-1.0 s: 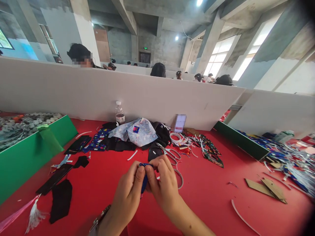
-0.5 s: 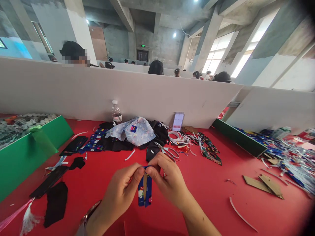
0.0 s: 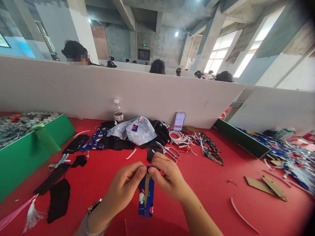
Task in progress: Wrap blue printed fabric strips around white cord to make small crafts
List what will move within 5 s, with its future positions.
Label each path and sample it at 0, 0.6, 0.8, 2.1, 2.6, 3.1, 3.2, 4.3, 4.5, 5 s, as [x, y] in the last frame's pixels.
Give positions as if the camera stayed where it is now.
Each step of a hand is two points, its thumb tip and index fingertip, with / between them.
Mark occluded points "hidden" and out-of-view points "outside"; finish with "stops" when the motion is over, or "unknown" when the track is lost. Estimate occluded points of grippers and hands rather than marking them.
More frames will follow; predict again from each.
blue printed fabric strip on cardboard: [146, 192] [148, 191] [148, 193] [137, 160] [140, 160] [133, 164] [133, 168] [143, 179] [148, 159] [145, 151]
thin white tape ring: [173, 178] [173, 178] [173, 178] [173, 178] [173, 178] [173, 178] [173, 178] [172, 174] [166, 165] [152, 149]
left hand: [146, 167]/[137, 181] [147, 163]/[135, 178] [147, 163]/[137, 178] [124, 147]/[123, 160] [127, 148]/[129, 154] [125, 155]/[126, 160] [125, 158]/[126, 164] [144, 171]/[144, 179] [152, 163]/[153, 164] [144, 152]/[146, 153]
right hand: [149, 170]/[159, 178] [156, 163]/[160, 175] [150, 165]/[159, 175] [145, 163]/[148, 176] [150, 160]/[154, 173] [144, 165]/[147, 175] [144, 170]/[147, 180] [171, 180]/[172, 182] [168, 169]/[169, 172] [149, 158]/[151, 160]

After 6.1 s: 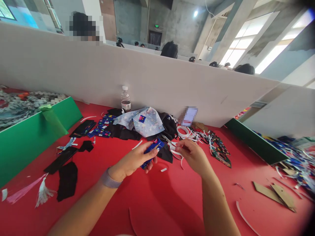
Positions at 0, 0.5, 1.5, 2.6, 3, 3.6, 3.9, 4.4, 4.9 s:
blue printed fabric strip on cardboard: [152, 153] [160, 163] [162, 168] [162, 165] [162, 164] [159, 166] [157, 163] [154, 156] [133, 145]
thin white tape ring: [175, 150] [173, 168] [178, 167] [177, 166] [173, 164] [173, 163] [172, 161] [173, 149] [193, 142]
left hand: [158, 150]/[158, 153] [165, 167]/[166, 168] [166, 172]/[163, 177] [166, 169]/[162, 174] [162, 165]/[160, 171] [163, 168]/[161, 174] [160, 165]/[160, 171] [157, 157]/[154, 162] [139, 135]/[140, 139]
right hand: [178, 147]/[178, 150] [179, 164]/[177, 169] [172, 166]/[172, 168] [172, 164]/[170, 165] [169, 164]/[166, 164] [174, 164]/[167, 161] [175, 163]/[170, 161] [173, 159]/[168, 161] [192, 155]/[191, 158]

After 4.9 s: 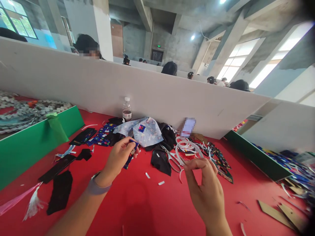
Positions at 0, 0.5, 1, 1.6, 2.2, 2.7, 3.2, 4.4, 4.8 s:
blue printed fabric strip on cardboard: [131, 154] [140, 163] [154, 166] [156, 170] [154, 169] [151, 161] [147, 156] stops
thin white tape ring: [188, 153] hidden hidden hidden [142, 180] stops
left hand: [137, 144]/[138, 149] [147, 152]/[149, 151] [159, 166]/[161, 153] [161, 168]/[159, 178] [156, 161]/[158, 165] [160, 168]/[160, 152] [154, 160]/[152, 165] stops
right hand: [189, 166]/[187, 170] [143, 182]/[138, 184] [163, 161]/[161, 161] [165, 162]/[165, 169] [167, 161]/[169, 169] [165, 159]/[161, 162] [158, 166]/[156, 166] [160, 167]/[158, 164] [158, 166]/[155, 164]

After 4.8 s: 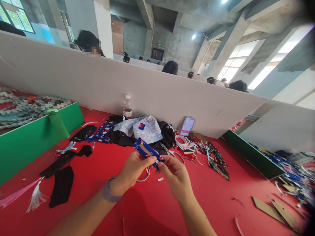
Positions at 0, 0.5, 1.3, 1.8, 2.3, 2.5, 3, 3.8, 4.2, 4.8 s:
blue printed fabric strip on cardboard: [149, 153] [151, 153] [155, 153] [156, 155] [157, 155] [157, 156] [157, 156] [157, 156] [154, 154] [154, 166]
left hand: [156, 157]/[154, 159] [154, 165]/[158, 149] [158, 167]/[162, 152] [159, 168]/[163, 156] [160, 169]/[163, 156] [159, 169]/[163, 156] [160, 170]/[165, 156] [160, 169]/[164, 155] [158, 165]/[160, 152] [161, 174]/[165, 157]
right hand: [158, 162]/[155, 160] [163, 163]/[162, 158] [164, 163]/[160, 164] [164, 164]/[161, 166] [165, 164]/[161, 166] [165, 164]/[161, 168] [166, 166]/[163, 170] [165, 165]/[162, 169] [167, 159]/[165, 158] [161, 163]/[163, 154]

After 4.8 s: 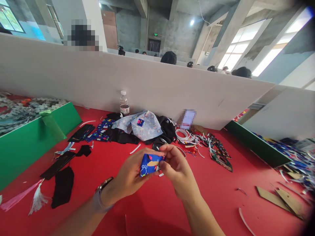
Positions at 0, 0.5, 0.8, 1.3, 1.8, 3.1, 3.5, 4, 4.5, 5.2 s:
blue printed fabric strip on cardboard: [152, 164] [154, 177] [154, 172] [156, 159] [156, 161] [156, 159] [157, 161] stops
left hand: [159, 172]/[163, 154] [149, 150]/[156, 152] [158, 158]/[158, 164] [156, 154]/[153, 154] [157, 156]/[155, 158] [156, 154]/[152, 158] [158, 157]/[157, 157] [161, 160]/[158, 161] [158, 157]/[156, 157] [159, 159]/[159, 160]
right hand: [158, 161]/[161, 151] [166, 170]/[166, 155] [162, 163]/[162, 151] [163, 156]/[161, 158] [162, 155]/[161, 159] [162, 156]/[158, 155] [162, 158]/[160, 159] [164, 160]/[164, 164] stops

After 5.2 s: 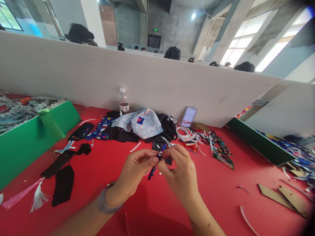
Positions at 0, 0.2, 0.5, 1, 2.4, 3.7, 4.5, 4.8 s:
blue printed fabric strip on cardboard: [157, 161] [156, 162] [155, 161] [154, 161] [154, 162] [154, 163] [155, 166] [155, 168]
left hand: [159, 158]/[158, 159] [158, 158]/[158, 158] [157, 152]/[154, 157] [155, 152]/[152, 159] [157, 152]/[153, 160] [158, 153]/[155, 160] [158, 155]/[157, 163] [158, 156]/[158, 165]
right hand: [164, 158]/[163, 162] [165, 158]/[163, 162] [164, 155]/[160, 158] [161, 154]/[158, 155] [161, 153]/[159, 154] [164, 155]/[162, 159] [162, 160]/[163, 146] [163, 161]/[166, 150]

